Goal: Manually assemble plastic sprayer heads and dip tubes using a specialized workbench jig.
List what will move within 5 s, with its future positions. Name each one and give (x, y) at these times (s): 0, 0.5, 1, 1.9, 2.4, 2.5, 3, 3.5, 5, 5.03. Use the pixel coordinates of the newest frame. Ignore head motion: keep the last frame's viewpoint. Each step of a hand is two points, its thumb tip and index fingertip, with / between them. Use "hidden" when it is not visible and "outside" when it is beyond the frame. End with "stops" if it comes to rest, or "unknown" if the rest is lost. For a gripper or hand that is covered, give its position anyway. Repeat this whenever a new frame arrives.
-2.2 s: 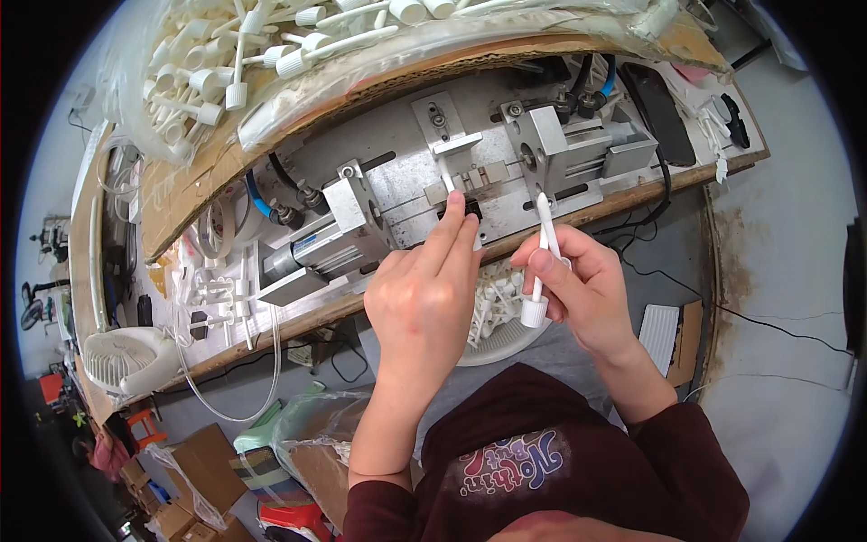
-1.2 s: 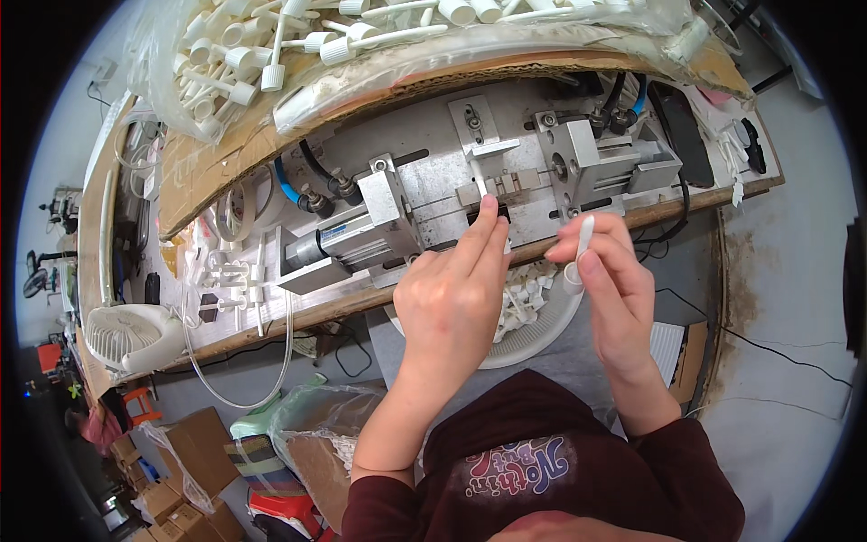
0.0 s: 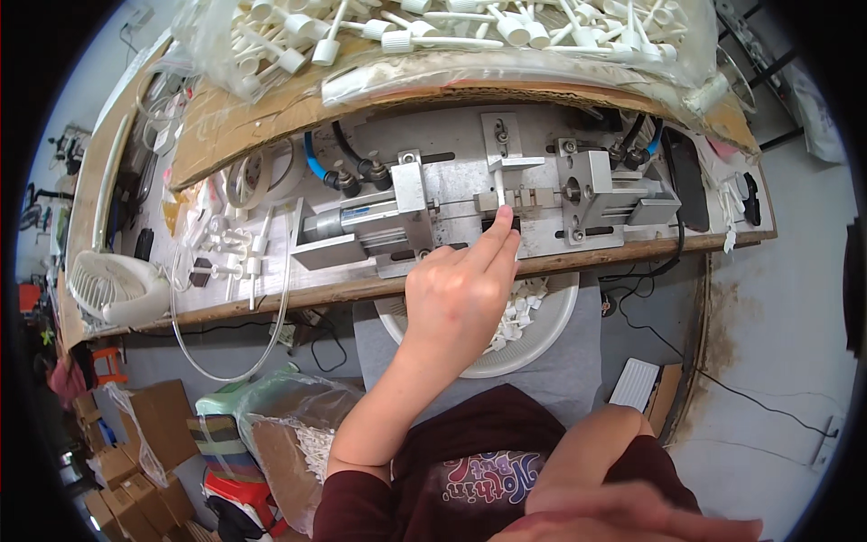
white plastic sprayer head with tube: (501, 198) (527, 231) hidden hidden hidden hidden hidden hidden hidden hidden
white plastic sprayer head with tube: (433, 42) hidden hidden hidden (468, 38) (468, 27) (520, 231) (503, 193) hidden hidden
white plastic sprayer head with tube: hidden hidden hidden hidden hidden hidden (411, 123) (446, 201) (499, 201) (502, 201)
white plastic sprayer head with tube: hidden hidden hidden hidden hidden hidden hidden hidden (536, 130) (536, 178)
left hand: (508, 265)/(510, 239) (532, 294)/(530, 276) (497, 364)/(495, 313) (441, 340)/(442, 319) (411, 45)/(420, 26) (409, 47)/(420, 32) (419, 140)/(406, 105) (463, 266)/(454, 215) (510, 268)/(510, 227) (519, 271)/(515, 221)
right hand: outside outside (582, 399)/(615, 313) (531, 302)/(522, 291) (507, 44)/(500, 21) (504, 40)/(499, 22) (533, 277)/(527, 249) (525, 270)/(518, 248) (564, 122)/(559, 99) (562, 158)/(557, 139)

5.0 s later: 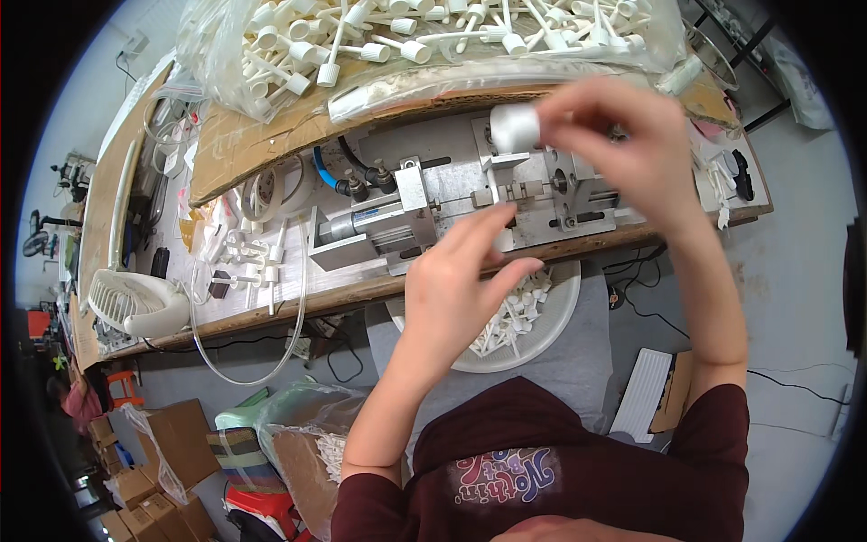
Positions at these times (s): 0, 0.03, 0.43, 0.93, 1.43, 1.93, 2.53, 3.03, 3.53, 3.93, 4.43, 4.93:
white plastic sprayer head with tube: (516, 129) (520, 170) (476, 190) (494, 195) (495, 194) (491, 263) hidden hidden hidden hidden hidden hidden
white plastic sprayer head with tube: hidden hidden hidden hidden (524, 54) (509, 213) (496, 187) (498, 278) hidden hidden hidden hidden
white plastic sprayer head with tube: (405, 47) (405, 47) (405, 47) (405, 47) (405, 47) (405, 47) (407, 47) (494, 196) (494, 190) (500, 206) hidden hidden
white plastic sprayer head with tube: hidden hidden hidden hidden hidden hidden hidden hidden (463, 25) (510, 51) (510, 232) (495, 195)
white plastic sprayer head with tube: hidden hidden hidden hidden hidden hidden hidden hidden hidden hidden (556, 154) (566, 213)
white plastic sprayer head with tube: hidden hidden hidden hidden hidden hidden hidden hidden hidden hidden (594, 128) (589, 202)
left hand: (510, 258)/(506, 220) (518, 258)/(510, 214) (482, 240)/(473, 207) (496, 253)/(491, 235) (490, 255)/(489, 237) (431, 92)/(411, 75) (433, 58)/(413, 34) (496, 250)/(495, 219) (503, 253)/(508, 227) (510, 245)/(495, 190) (514, 280)/(512, 243) (504, 258)/(502, 229)
right hand: (541, 119)/(535, 100) (542, 151)/(535, 134) (506, 69)/(491, 38) (473, 29)/(475, 17) (499, 58)/(507, 47) (523, 261)/(517, 235) (509, 253)/(507, 236) (492, 14)/(489, 10) (486, 25)/(490, 13) (544, 33)/(534, 30) (558, 152)/(543, 149) (561, 201)/(556, 212)

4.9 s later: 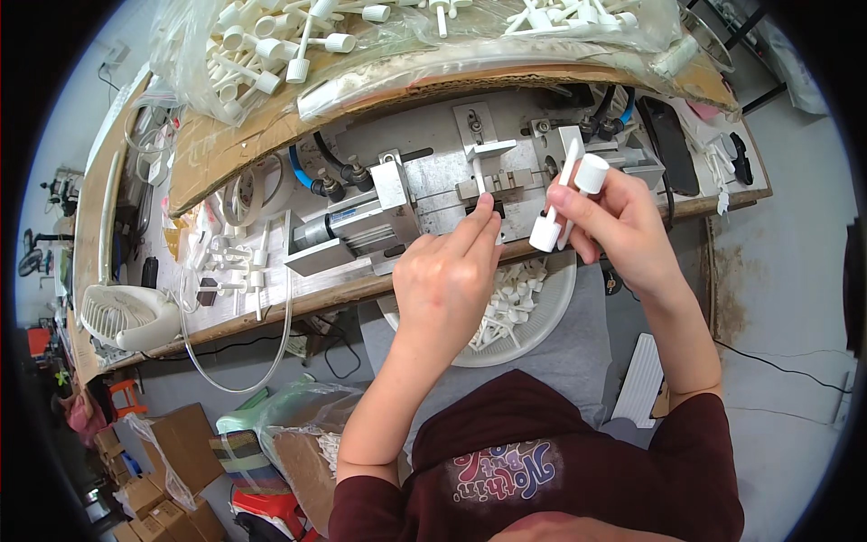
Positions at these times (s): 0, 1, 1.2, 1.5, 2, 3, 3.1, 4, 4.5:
white plastic sprayer head with tube: (557, 203) (483, 186) (480, 185) (485, 239) hidden hidden hidden hidden hidden
white plastic sprayer head with tube: (581, 191) (564, 215) (532, 205) (493, 216) (479, 177) hidden hidden hidden hidden
left hand: (493, 252)/(490, 221) (493, 248)/(496, 218) (492, 248)/(495, 220) (495, 300)/(492, 277) (503, 337)/(497, 323) (564, 422)/(567, 415) (563, 423)/(567, 417) (544, 422)/(548, 415) (543, 424)/(550, 415)
right hand: (551, 191)/(546, 202) (562, 254)/(558, 213) (538, 256)/(545, 221) (515, 260)/(513, 237) (497, 247)/(492, 228) (564, 416)/(563, 406) (563, 415)/(561, 405) (540, 400)/(541, 391) (547, 396)/(542, 385)

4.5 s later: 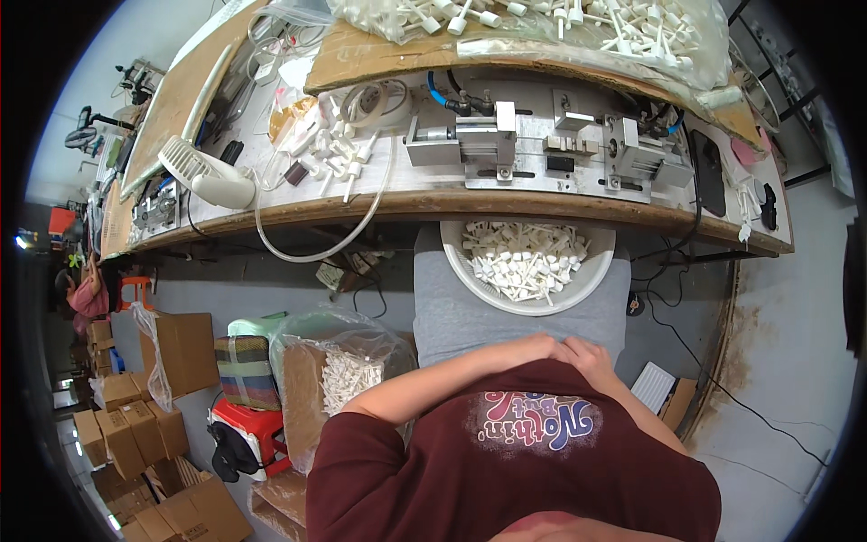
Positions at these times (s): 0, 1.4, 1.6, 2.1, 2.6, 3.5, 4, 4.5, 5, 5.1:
left hand: (557, 377)/(563, 374) (556, 369)/(560, 363) (544, 375)/(552, 370) (543, 371)/(547, 365) (545, 367)/(547, 362) (550, 361)/(548, 348) (549, 362)/(552, 346) (541, 344)/(533, 345) (537, 306)/(539, 293) (545, 332)/(548, 314)
right hand: (562, 362)/(560, 350) (542, 348)/(545, 324) (543, 352)/(543, 329) (543, 352)/(544, 329) (543, 354)/(544, 330) (544, 350)/(547, 322) (542, 354)/(545, 329) (543, 354)/(546, 332) (585, 349)/(578, 356) (597, 366)/(597, 369)

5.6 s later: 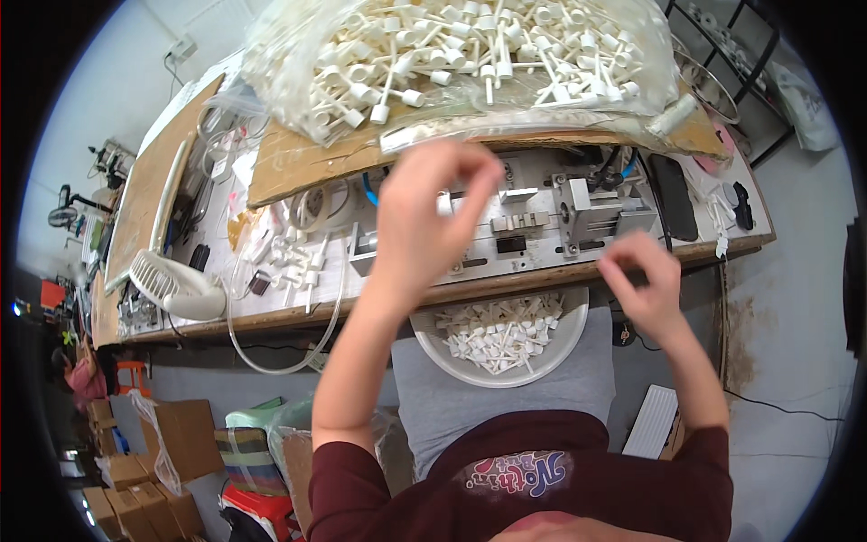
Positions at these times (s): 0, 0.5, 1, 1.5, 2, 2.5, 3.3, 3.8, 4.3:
small white plastic piece: hidden (489, 81) (570, 228) (717, 221) hidden hidden hidden hidden hidden
white plastic sprayer head with tube: hidden hidden hidden hidden hidden (510, 83) (497, 293) (490, 352) (512, 356)
white plastic sprayer head with tube: hidden hidden hidden hidden hidden hidden (486, 100) (504, 171) (518, 244)
left hand: (490, 176)/(486, 169) (488, 89)/(483, 74) (545, 225)/(549, 210) (485, 84)/(487, 67) (532, 88)/(523, 63) (508, 102)/(507, 83) (506, 274)/(515, 261) (499, 351)/(491, 346) (507, 361)/(509, 348)
right hand: (603, 261)/(610, 260) (577, 131)/(581, 123) (574, 234)/(576, 212) (712, 225)/(719, 229) (705, 198)/(719, 185) (603, 86)/(586, 71) (527, 88)/(519, 81) (553, 162)/(554, 129) (533, 283)/(524, 262)

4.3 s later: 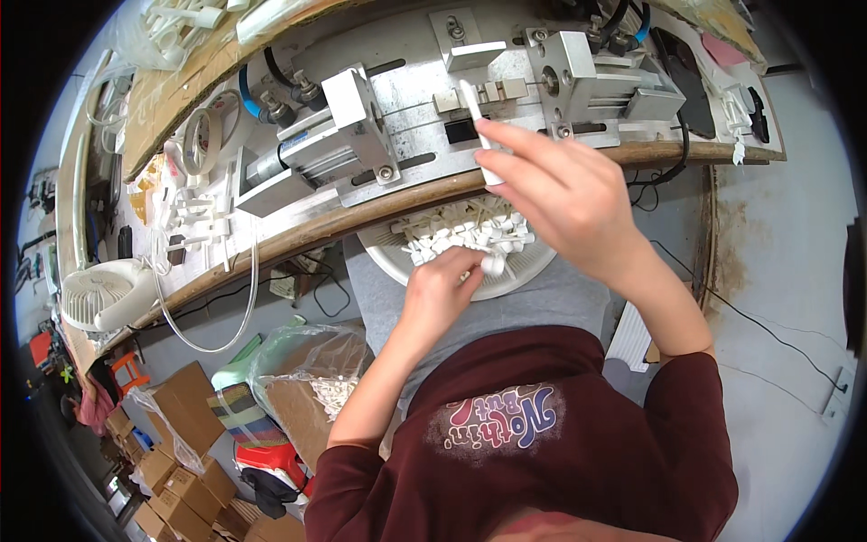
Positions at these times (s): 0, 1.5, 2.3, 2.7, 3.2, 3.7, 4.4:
white plastic sprayer head with tube: (485, 267) (461, 99) (474, 198) hidden hidden hidden hidden
white plastic sprayer head with tube: hidden outside (475, 106) (460, 92) hidden hidden hidden
white plastic sprayer head with tube: hidden hidden hidden outside (472, 75) (461, 89) (464, 90)
left hand: (480, 274)/(480, 258) (476, 174)/(479, 143) outside outside (471, 158)/(478, 109) (473, 175)/(472, 141) (479, 175)/(478, 147)
right hand: (505, 184)/(489, 156) outside (516, 189)/(497, 158) (494, 174)/(483, 149) outside outside outside

